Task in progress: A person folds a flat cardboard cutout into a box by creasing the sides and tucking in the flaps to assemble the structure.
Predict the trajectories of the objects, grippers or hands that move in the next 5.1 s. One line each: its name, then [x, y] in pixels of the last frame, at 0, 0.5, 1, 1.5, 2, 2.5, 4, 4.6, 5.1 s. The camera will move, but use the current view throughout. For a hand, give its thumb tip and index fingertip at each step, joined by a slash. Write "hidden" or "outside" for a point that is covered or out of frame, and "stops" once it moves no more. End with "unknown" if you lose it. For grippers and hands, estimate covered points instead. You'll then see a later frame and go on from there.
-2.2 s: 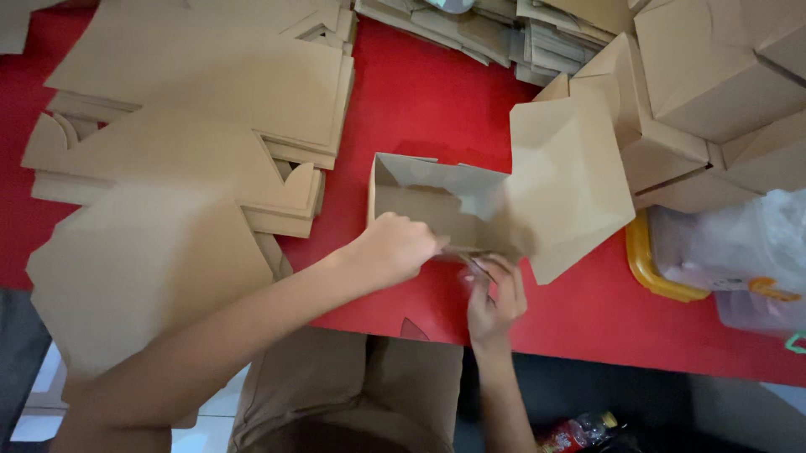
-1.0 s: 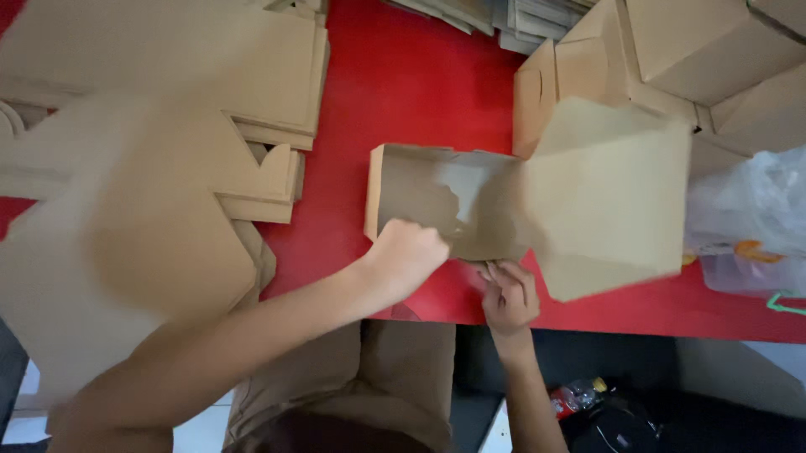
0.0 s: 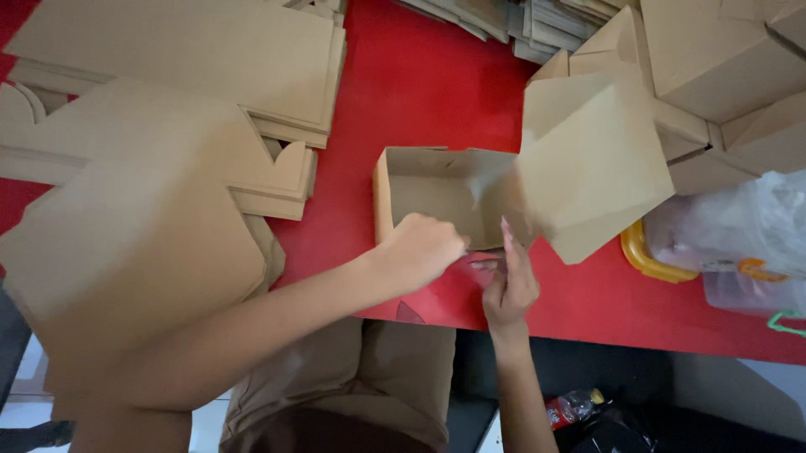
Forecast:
brown cardboard box with lid: [466, 201] [464, 207] [469, 214] [473, 227] [480, 236] [477, 223] [421, 144] [466, 173] [487, 179]
left hand: [441, 248]/[437, 258] [450, 260]/[451, 277] [454, 270]/[456, 284] [466, 273]/[457, 272] [471, 291]/[469, 285] [472, 284]/[469, 279] [463, 189]/[455, 189] [417, 156]/[376, 97] [467, 180]/[431, 97]
right hand: [508, 260]/[507, 234] [501, 263]/[488, 253] [503, 272]/[494, 254] [530, 290]/[521, 273] [512, 277]/[499, 274] [515, 270]/[494, 267] [492, 158]/[462, 175] [521, 129]/[570, 79] [520, 161]/[527, 110]

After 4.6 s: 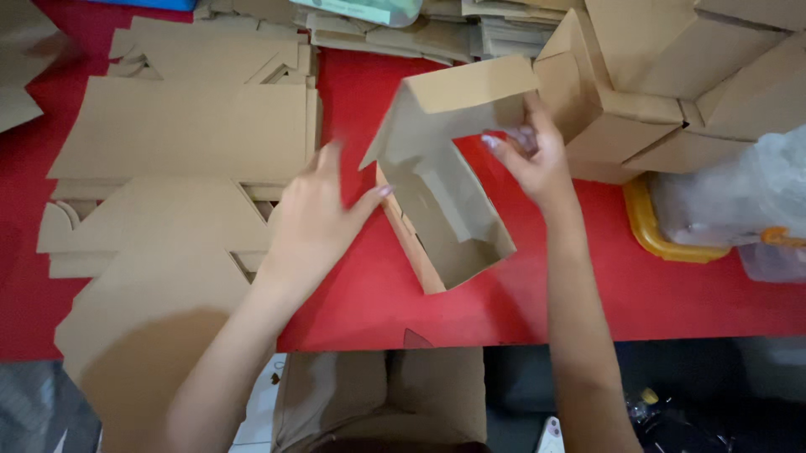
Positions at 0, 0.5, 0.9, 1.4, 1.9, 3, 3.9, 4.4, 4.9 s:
left hand: [382, 193]/[338, 148] [437, 205]/[385, 139] [407, 233]/[394, 164] [408, 238]/[399, 165] [422, 247]/[404, 179] [422, 245]/[404, 172] [408, 223]/[380, 165] [391, 209]/[377, 156] [396, 233]/[384, 172]
right hand: [486, 145]/[522, 90] [486, 176]/[480, 130] [475, 184]/[468, 140] [460, 181]/[452, 136] [455, 190]/[446, 147] [461, 189]/[456, 143] [461, 190]/[461, 143] [473, 182]/[474, 136] [465, 191]/[466, 148]

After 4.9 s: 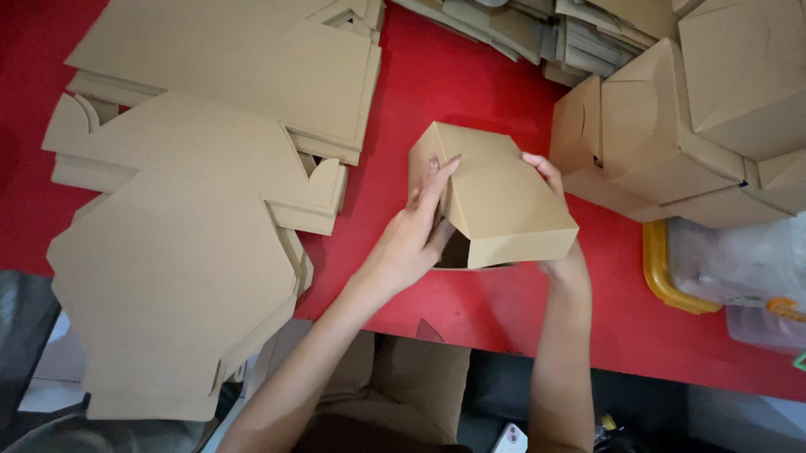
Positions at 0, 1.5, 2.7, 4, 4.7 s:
brown cardboard box with lid: [489, 198] [478, 187] [452, 184] [449, 193] [455, 197]
left hand: [448, 226]/[455, 160] [428, 216]/[454, 156] [403, 208]/[437, 138] [410, 206]/[434, 145] [417, 204]/[449, 158]
right hand: [518, 198]/[528, 154] [499, 230]/[528, 172] [506, 219]/[514, 154] [496, 189]/[503, 153] [464, 270]/[491, 187]

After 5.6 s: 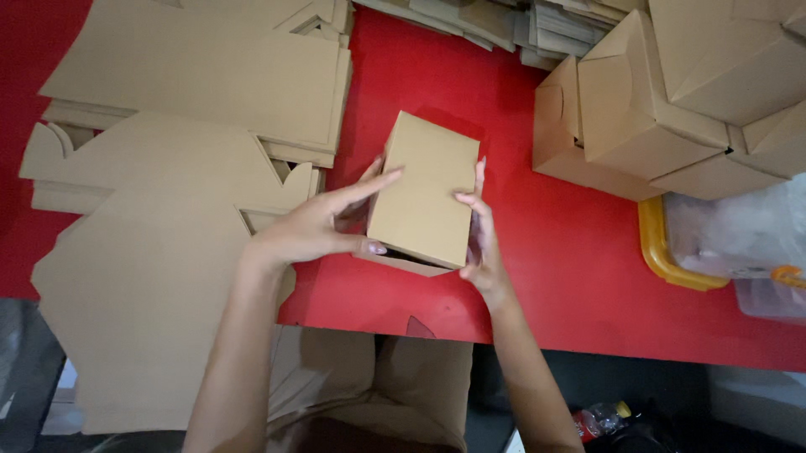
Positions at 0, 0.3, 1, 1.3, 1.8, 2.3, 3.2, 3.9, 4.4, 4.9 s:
brown cardboard box with lid: [424, 193] [424, 193] [430, 192] [421, 198] [401, 217] [445, 204] [453, 193] [458, 108] hidden hidden
left hand: [383, 258]/[400, 170] [389, 227]/[406, 181] [401, 179]/[378, 162] [359, 201]/[360, 172] [339, 231]/[375, 215] [415, 210]/[390, 144] [428, 186]/[372, 174] [428, 88]/[401, 93] outside outside
right hand: [459, 284]/[460, 188] [485, 230]/[468, 201] [466, 203]/[478, 177] [459, 224]/[537, 162] [409, 244]/[518, 155] [493, 182]/[495, 149] [488, 103]/[439, 122] [507, 155]/[564, 83] unknown

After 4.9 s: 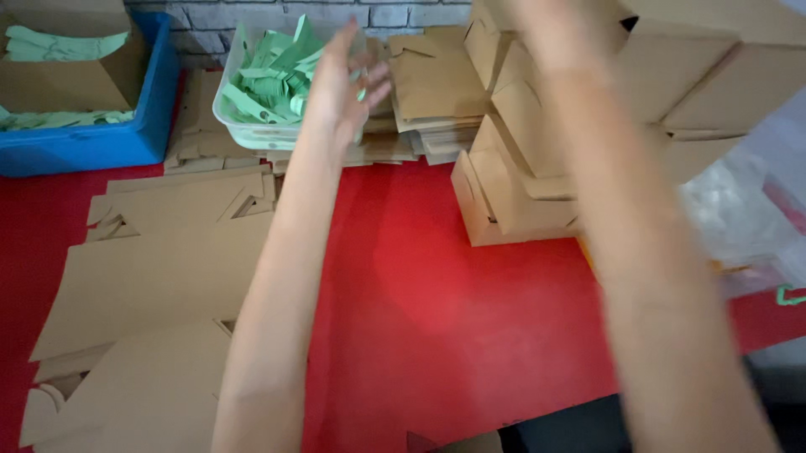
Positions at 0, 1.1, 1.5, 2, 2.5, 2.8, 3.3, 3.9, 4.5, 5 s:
flat cardboard box cutout: [157, 377] [157, 377] [158, 385] [99, 398] [122, 350] [205, 421] [220, 446] [261, 387] [267, 340] [346, 330]
left hand: [353, 30]/[351, 28] [114, 359]/[87, 355] [94, 434]/[18, 440] [14, 416]/[31, 365] [129, 404]/[172, 377] outside outside [151, 446]/[237, 398] [199, 368]/[200, 359] [303, 314]/[289, 325]
right hand: [420, 21]/outside [330, 145]/[330, 150] [271, 396]/[270, 351] [114, 350]/[95, 286] outside/[3, 238] [43, 387]/[19, 311] [397, 400]/[387, 346] [454, 451]/[437, 413] outside/[465, 447] outside/[457, 452]

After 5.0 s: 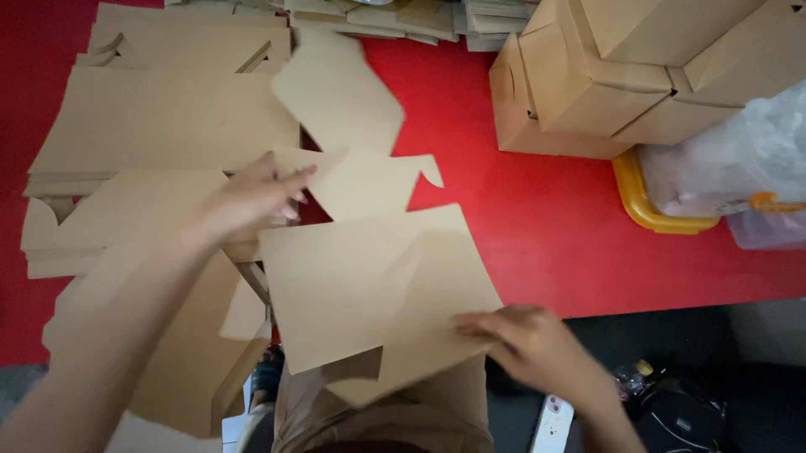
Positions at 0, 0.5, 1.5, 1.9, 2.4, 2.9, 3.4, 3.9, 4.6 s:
flat cardboard box cutout: [363, 185] [398, 146] [389, 149] [389, 170] [395, 164] [384, 165] [401, 179] [401, 174] [397, 172]
left hand: [317, 166]/[300, 181] [440, 286]/[439, 232] [438, 293]/[391, 320] [425, 364]/[405, 268] [436, 363]/[426, 277] [413, 319]/[399, 259] [339, 335]/[336, 370] [416, 282]/[340, 228] [453, 321]/[421, 243]
right hand: [478, 337]/[458, 322] [429, 257]/[417, 232] [519, 219]/[524, 212] [521, 244]/[521, 226] [497, 231]/[498, 233] [396, 235]/[397, 194] [394, 275]/[405, 213] [412, 258]/[414, 208] [423, 239]/[424, 215]

